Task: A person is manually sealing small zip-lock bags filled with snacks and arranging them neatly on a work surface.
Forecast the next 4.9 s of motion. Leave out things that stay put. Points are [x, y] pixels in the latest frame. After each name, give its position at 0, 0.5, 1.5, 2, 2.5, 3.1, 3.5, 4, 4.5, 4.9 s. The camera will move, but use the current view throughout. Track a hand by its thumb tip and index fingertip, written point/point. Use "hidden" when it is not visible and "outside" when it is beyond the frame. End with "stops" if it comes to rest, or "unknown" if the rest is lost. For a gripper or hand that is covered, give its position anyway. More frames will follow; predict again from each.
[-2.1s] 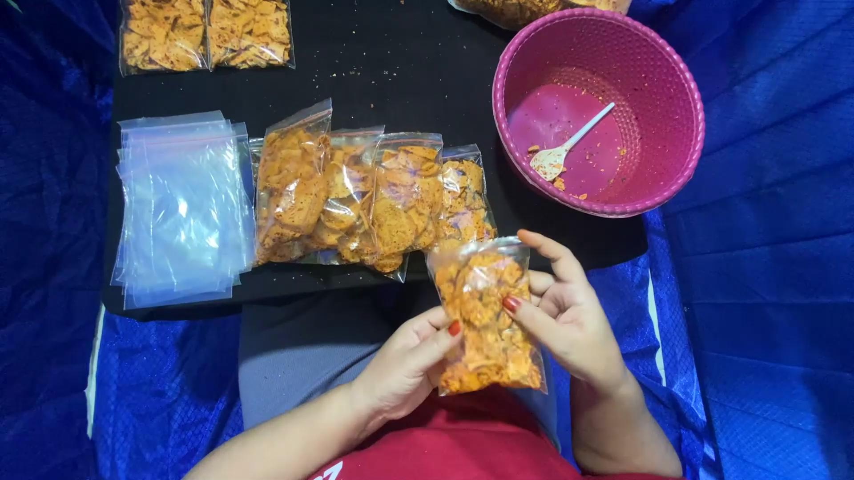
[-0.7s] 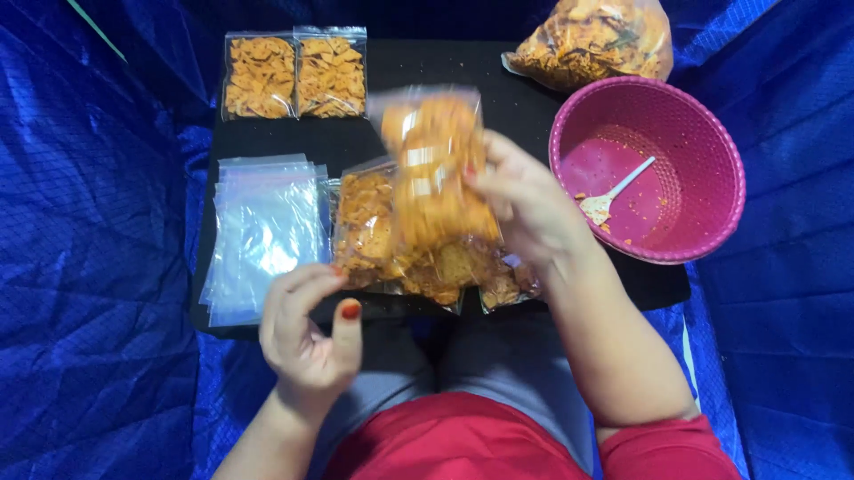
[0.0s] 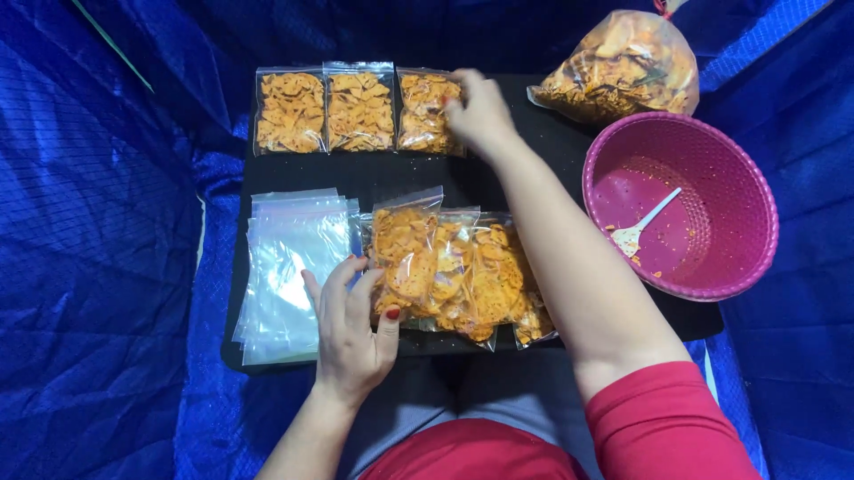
zip bag of small orange chip pieces: [532, 320] [532, 320] [532, 320] [532, 320] [557, 290] [584, 359] [579, 369] [582, 386] [628, 405] [617, 394]
left hand: [397, 306]/[380, 271] [397, 304]/[384, 274] [393, 309]/[397, 301] [454, 344]/[444, 339] [540, 397]/[545, 392] [569, 369]/[580, 344] [575, 386]/[576, 363] [577, 388]/[577, 361] [626, 434]/[636, 385] [603, 403]/[622, 390]
right hand: [453, 105]/[455, 76] [408, 127]/[415, 94] [538, 234]/[545, 225] [592, 339]/[608, 291] [583, 328]/[589, 289] [629, 413]/[625, 357] [627, 384]/[608, 345] [611, 389]/[603, 356] [656, 417]/[653, 396] [647, 412]/[639, 368]

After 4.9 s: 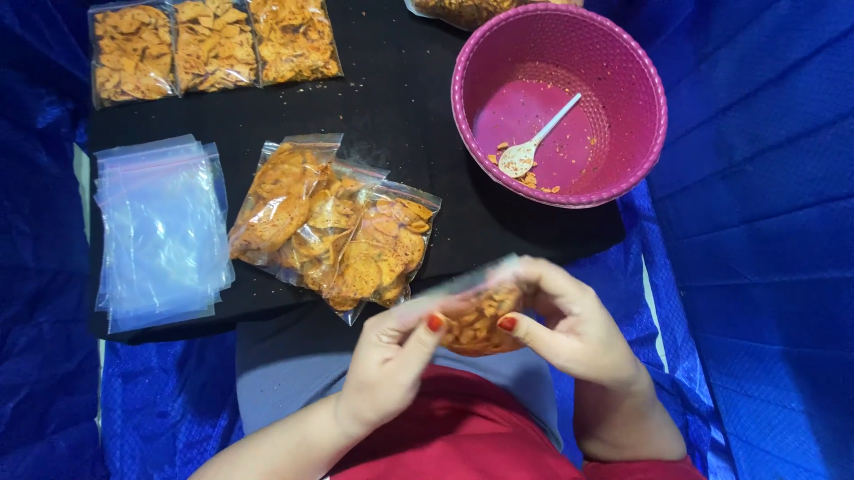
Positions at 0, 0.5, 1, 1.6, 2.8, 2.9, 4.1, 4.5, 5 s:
zip bag of small orange chip pieces: [478, 313] [471, 313] [476, 324] [408, 286] [361, 13] [364, 13] [365, 14] [362, 13] [360, 19]
left hand: [443, 324]/[470, 308] [386, 316]/[399, 306] [405, 320]/[412, 315] [309, 292]/[376, 245] [348, 11]/outside [357, 44]/[357, 7] [370, 33]/[362, 4] [361, 17]/outside [238, 208]/[219, 166]
right hand: [503, 327]/[494, 283] [508, 366]/[492, 243] [524, 344]/[508, 253] [477, 305]/[460, 261] [435, 229]/[428, 210] [435, 228]/[428, 211] [433, 227]/[430, 211] [437, 227]/[432, 212] [456, 206]/[444, 198]

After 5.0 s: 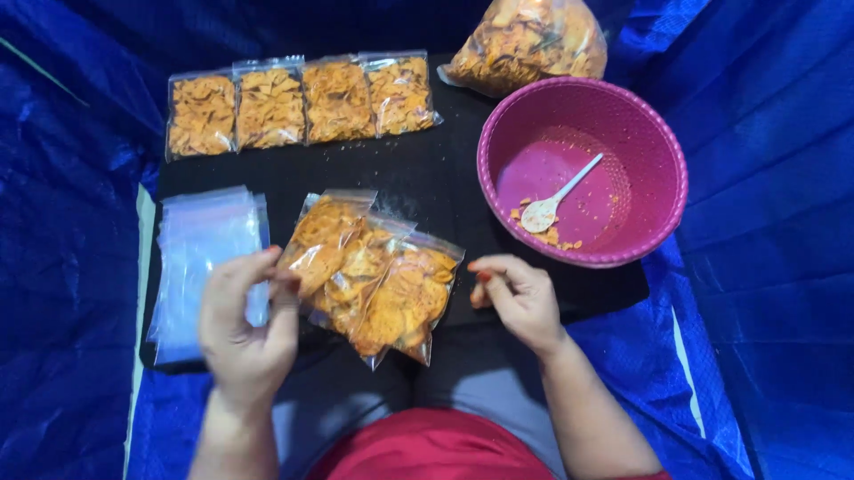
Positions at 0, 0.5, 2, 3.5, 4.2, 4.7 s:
zip bag of large orange chips: [320, 244] [329, 251] [425, 348] [431, 384] [340, 347] [179, 127]
left hand: [287, 286]/[276, 253] [338, 321]/[296, 269] [393, 399]/[416, 346] [407, 399]/[429, 363] [321, 377]/[339, 340] [166, 124]/[172, 110]
right hand: [485, 278]/[474, 270] [479, 287]/[473, 278] [455, 363]/[441, 316] [462, 357]/[450, 334] [464, 308]/[457, 306] [457, 291]/[452, 290]

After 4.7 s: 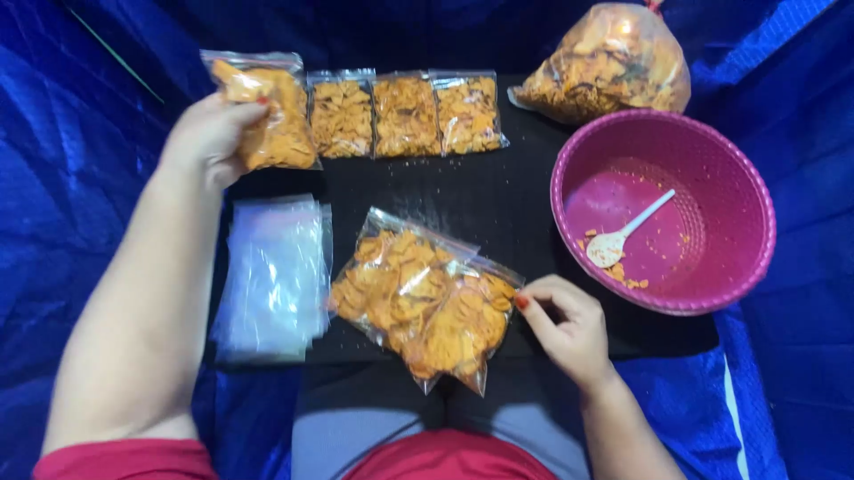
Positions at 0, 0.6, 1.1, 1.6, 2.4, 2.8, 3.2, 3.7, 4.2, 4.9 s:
zip bag of large orange chips: [267, 113] [300, 100] [298, 115] stops
zip bag of round orange chips: [416, 283] [416, 283] [416, 283] [416, 283] [425, 289] [422, 291] [407, 274] [465, 316] [446, 327] [463, 328]
left hand: [261, 109]/[266, 97] [297, 86]/[281, 88] [302, 136]/[293, 138] [382, 296]/[362, 266] [412, 305]/[391, 291] [406, 301]/[386, 290] [377, 278]/[355, 282] [453, 357]/[408, 354] [429, 326]/[427, 292] [446, 364]/[465, 330]
right hand: [524, 305]/[519, 303] [518, 303]/[514, 299] [514, 303]/[510, 299] [522, 291]/[514, 288] [529, 304]/[523, 306] [510, 326]/[507, 327] [476, 346]/[475, 321] [467, 352]/[462, 314] [481, 372]/[472, 285] [503, 330]/[502, 265]

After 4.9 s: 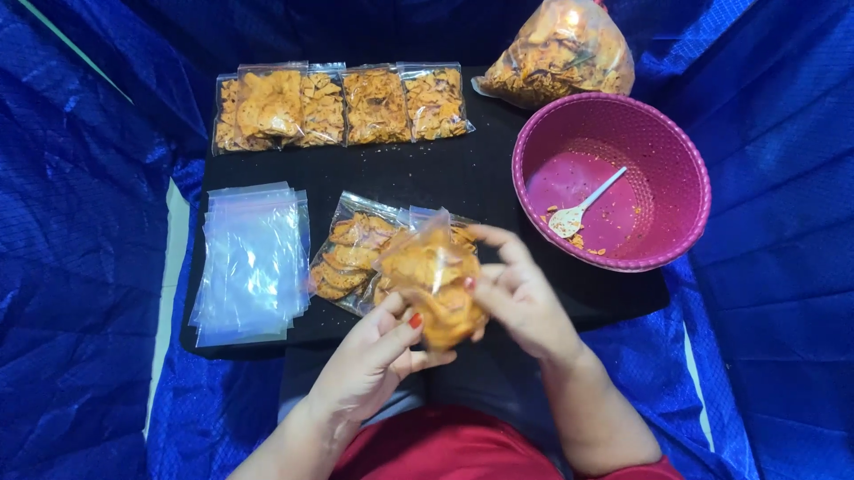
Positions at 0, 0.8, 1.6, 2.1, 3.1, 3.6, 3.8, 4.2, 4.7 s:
zip bag of round orange chips: [435, 284] [423, 299] [434, 320] [438, 307] [342, 92] [336, 86] [334, 97] stops
left hand: [421, 318]/[440, 291] [419, 333]/[415, 280] [424, 332]/[431, 292] [429, 342]/[431, 288] [336, 88]/[314, 64] [359, 109]/[351, 75] [386, 151]/[363, 163] [408, 249]/[393, 247] [418, 252]/[423, 256]
right hand: [472, 285]/[471, 228] [455, 339]/[457, 272] [466, 321]/[460, 299] [470, 317]/[468, 282] [475, 269]/[474, 261] [471, 258]/[466, 258] [478, 254]/[470, 252] [471, 257]/[467, 248] [467, 266]/[465, 256]

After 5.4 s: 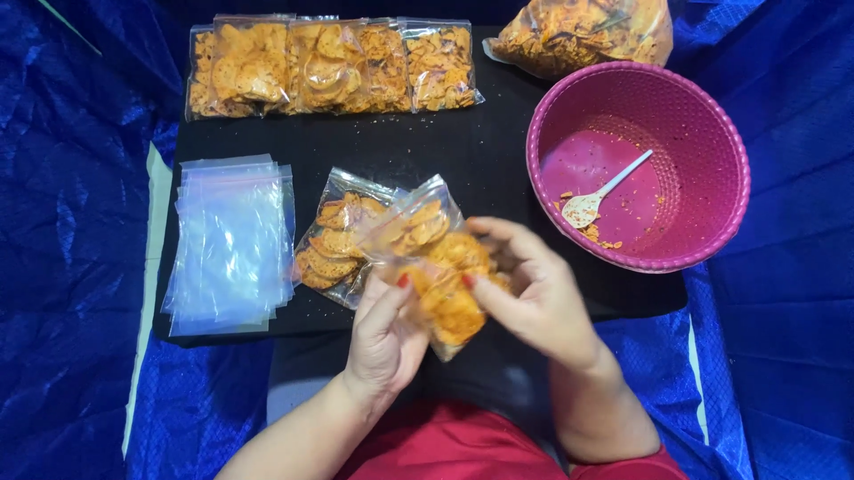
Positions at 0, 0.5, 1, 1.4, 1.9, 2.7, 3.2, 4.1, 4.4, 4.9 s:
zip bag of speckled orange chips: [434, 267] [429, 271] [422, 279] [432, 274] [425, 279] [432, 324] [453, 351] [455, 358] [426, 280] [326, 242]
left hand: [413, 280]/[406, 238] [412, 291]/[431, 256] [428, 302]/[430, 259] [421, 306]/[432, 268] [425, 311]/[446, 283] [439, 330]/[454, 303] [452, 351]/[470, 333] [464, 360]/[479, 338] [426, 288]/[442, 254] [351, 243]/[338, 206]
right hand: [470, 283]/[474, 225] [474, 280]/[472, 221] [472, 341]/[481, 235] [485, 300]/[497, 223] [480, 298]/[475, 249] [473, 338]/[461, 323] [481, 307]/[467, 298] [481, 324]/[474, 304] [478, 279]/[473, 234] [433, 280]/[433, 263]

